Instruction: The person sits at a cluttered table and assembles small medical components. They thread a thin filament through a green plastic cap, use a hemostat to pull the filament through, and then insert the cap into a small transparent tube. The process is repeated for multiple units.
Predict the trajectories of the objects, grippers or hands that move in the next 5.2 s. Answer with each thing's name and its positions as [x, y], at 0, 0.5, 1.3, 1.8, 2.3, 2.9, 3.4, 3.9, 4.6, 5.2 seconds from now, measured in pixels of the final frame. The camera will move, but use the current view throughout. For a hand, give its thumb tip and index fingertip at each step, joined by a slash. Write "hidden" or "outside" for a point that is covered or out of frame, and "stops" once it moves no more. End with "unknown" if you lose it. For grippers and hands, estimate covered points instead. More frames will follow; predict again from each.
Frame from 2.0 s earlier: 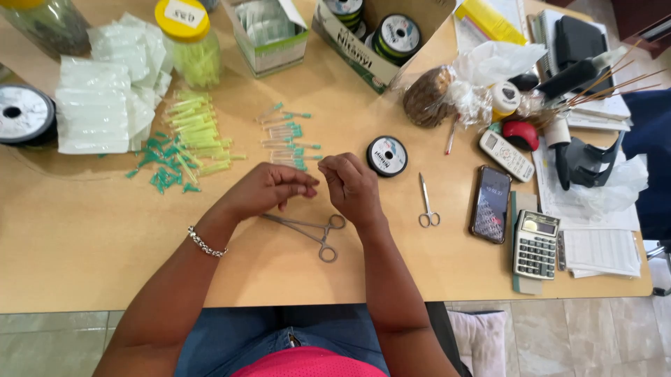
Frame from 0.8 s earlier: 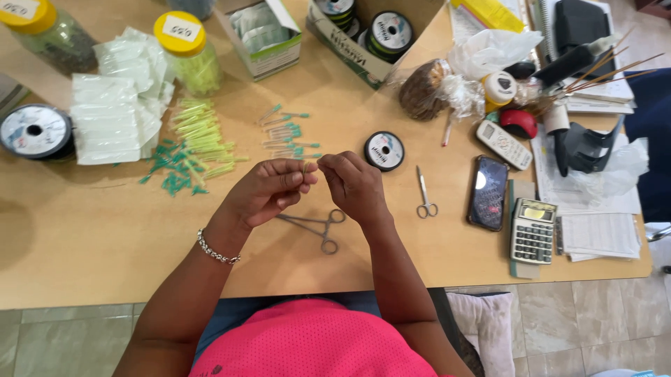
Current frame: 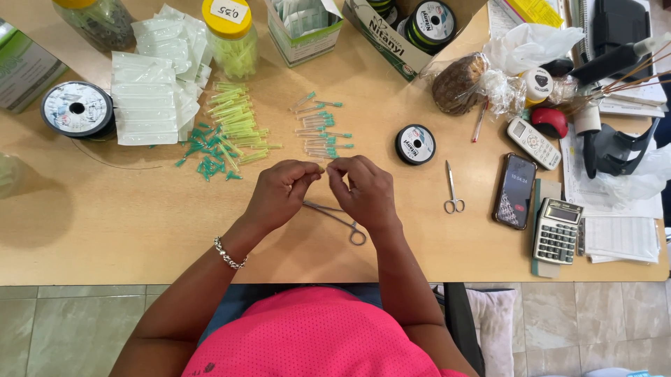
needle with yellow-green filament: [323, 170] [350, 185] [349, 196] [345, 187] [351, 175] [339, 180] [338, 185] [339, 188] [358, 181] [357, 176]
clear plastic needle sheath: hidden [314, 163] [314, 163] [314, 163] [314, 163] [314, 163] [314, 163] [314, 163] [332, 172] [342, 175]
left hand: [315, 173]/[321, 173] [344, 189]/[347, 185] [345, 201]/[343, 169] [340, 189]/[344, 163] [342, 174]/[343, 174] [339, 180]/[337, 181] [339, 187]/[339, 185] [337, 190]/[336, 188] [322, 170]/[328, 168] [332, 172]/[336, 171]
right hand: [330, 168]/[331, 169] [348, 192]/[353, 160] [350, 204]/[354, 172] [348, 183]/[347, 183] [359, 172]/[358, 174] [333, 187]/[332, 160] [337, 190]/[335, 179] [343, 189]/[342, 186] [362, 179]/[361, 179] [363, 175]/[362, 175]

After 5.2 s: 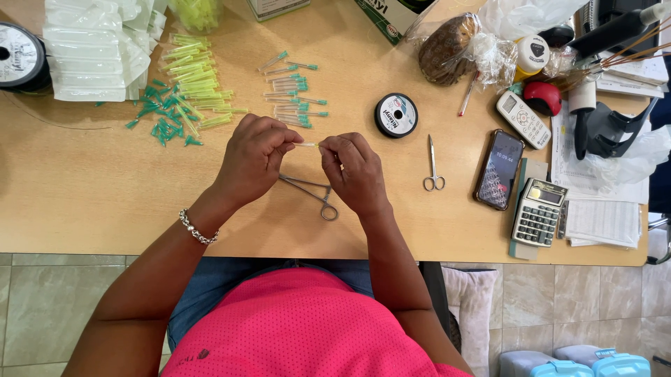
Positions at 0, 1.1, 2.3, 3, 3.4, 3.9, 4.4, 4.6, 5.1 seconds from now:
needle with yellow-green filament: [319, 146] [313, 153] [302, 159] [299, 155] [300, 149] [292, 137] hidden hidden hidden
clear plastic needle sheath: [304, 145] [309, 153] [299, 159] [295, 155] [296, 150] [289, 136] hidden hidden hidden
left hand: [293, 140]/[299, 140] [302, 155]/[306, 149] [302, 162]/[300, 161] [293, 153]/[302, 155] [294, 153]/[302, 157] [290, 140]/[298, 150] [227, 109]/[230, 101] [214, 104]/[211, 95] [277, 112]/[273, 93]
right hand: [325, 145]/[324, 145] [316, 156]/[319, 139] [303, 161]/[303, 150] [300, 155]/[301, 151] [297, 154]/[302, 145] [298, 144]/[296, 139] [320, 138]/[317, 129] [338, 135]/[334, 128] [371, 139]/[407, 85]

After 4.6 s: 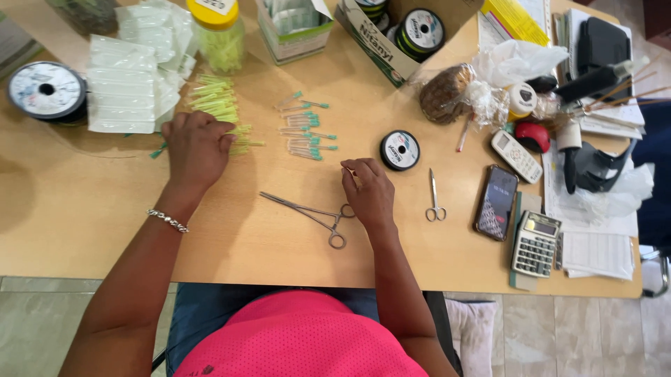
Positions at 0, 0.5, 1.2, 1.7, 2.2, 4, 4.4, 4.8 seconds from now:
small black spool of green filament: [399, 150] [393, 151] [365, 185] [387, 189] [457, 175] [393, 201] [396, 201] [392, 208]
left hand: [232, 139]/[230, 131] [293, 150]/[290, 133] [348, 198]/[353, 178] [344, 208]/[351, 196] [236, 148]/[242, 145] unknown
right hand: [347, 171]/[344, 165] [377, 175]/[410, 128] [366, 210]/[407, 162] [410, 194]/[415, 175] [480, 181]/[486, 168] [392, 190]/[392, 182] [392, 182]/[391, 178] [386, 188]/[386, 184]

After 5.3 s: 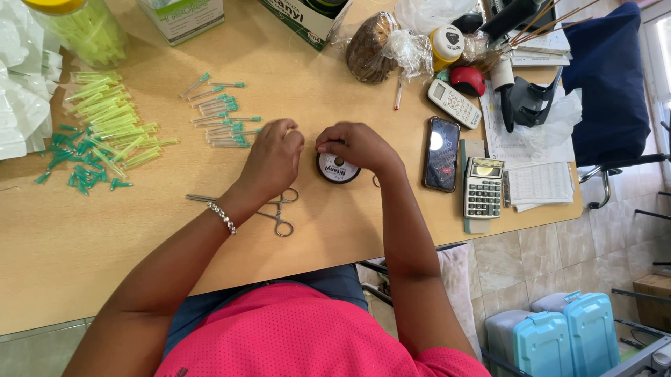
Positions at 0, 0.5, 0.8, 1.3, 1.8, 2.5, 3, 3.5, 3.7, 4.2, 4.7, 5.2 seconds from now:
small black spool of green filament: [339, 161] [341, 144] stops
small steel scissors: [376, 176] [376, 176] [378, 164] [386, 159] [326, 150] [379, 173] stops
thin cut length of filament: hidden hidden hidden hidden hidden [288, 158] [286, 186] [290, 188] hidden hidden hidden hidden
left hand: [302, 146]/[298, 146] [298, 140]/[301, 142] [300, 141]/[304, 143] [300, 141]/[304, 142] [299, 141]/[303, 142] [281, 154]/[285, 155] [281, 191]/[285, 193] [285, 190]/[289, 192] [244, 164]/[243, 160] [236, 150]/[232, 153] [232, 147]/[231, 143] [251, 166]/[249, 164]
right hand: [318, 152]/[317, 144] [368, 139]/[368, 128] [380, 184]/[386, 173] [386, 171]/[392, 167] [327, 153]/[327, 163] [366, 177]/[370, 172] [289, 178]/[289, 176] [298, 182]/[298, 183] [354, 153]/[354, 154] [281, 151]/[281, 151] [277, 147]/[282, 141] [259, 165]/[260, 164]

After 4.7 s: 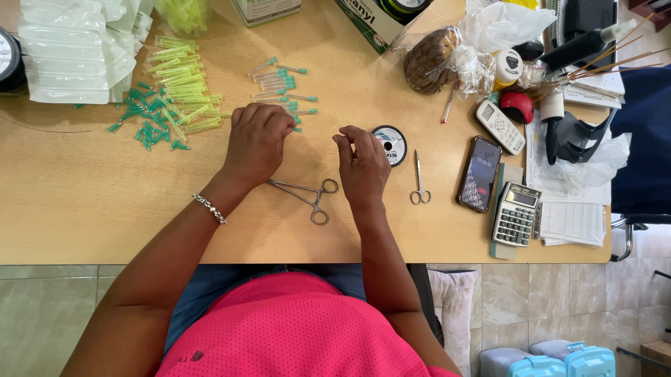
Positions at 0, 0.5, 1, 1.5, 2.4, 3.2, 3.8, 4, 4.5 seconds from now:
needle with green plastic hub: hidden [311, 149] [346, 154] [310, 155] [278, 113] [271, 108] [261, 101] stops
clear plastic needle sheath: hidden [302, 149] hidden hidden [283, 134] stops
left hand: [291, 128]/[290, 124] [307, 148]/[305, 146] [288, 137]/[283, 132] [310, 154]/[314, 145] [285, 120]/[280, 107] [278, 116]/[271, 105] [270, 104]/[263, 97] stops
right hand: [335, 135]/[341, 130] [318, 149]/[319, 147] [349, 153]/[351, 152] [324, 165]/[328, 154] [299, 118]/[305, 108] [300, 121]/[302, 117] [297, 121]/[300, 114] [293, 121]/[296, 114] [289, 123]/[289, 118]

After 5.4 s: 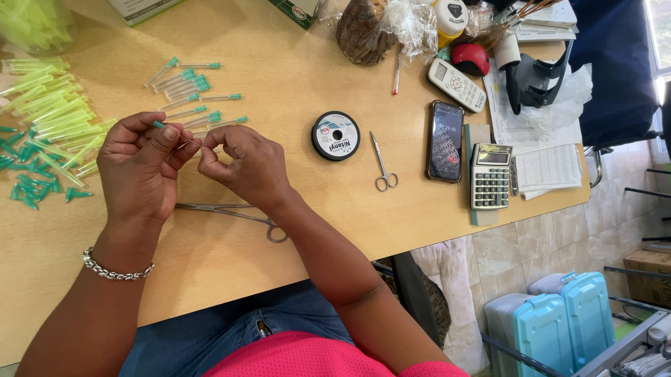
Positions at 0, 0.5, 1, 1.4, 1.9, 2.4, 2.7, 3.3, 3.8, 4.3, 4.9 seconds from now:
needle with green plastic hub: [158, 125] [144, 123] [149, 129] [145, 131] [149, 133] [147, 134] [149, 134] [134, 131] [129, 126] [126, 123] [151, 131]
thin cut length of filament: [197, 140] [199, 138] [203, 140] [206, 157] [201, 156] [201, 155] [197, 153] [193, 155] stops
left hand: [176, 128]/[161, 120] [164, 123]/[146, 120] [165, 127]/[151, 128] [161, 129]/[148, 131] [164, 131]/[151, 135] [166, 132]/[151, 135] [166, 133]/[152, 135] [147, 126]/[136, 130] [143, 122]/[133, 125] [142, 121]/[129, 122] [168, 130]/[153, 126]
right hand: [211, 149]/[214, 147] [213, 144]/[215, 143] [212, 143]/[215, 139] [215, 152]/[217, 153] [211, 152]/[211, 155] [211, 150]/[209, 154] [206, 153]/[204, 154] [190, 165]/[205, 135] [196, 153]/[204, 155] [195, 153]/[202, 144] [192, 154]/[209, 143]

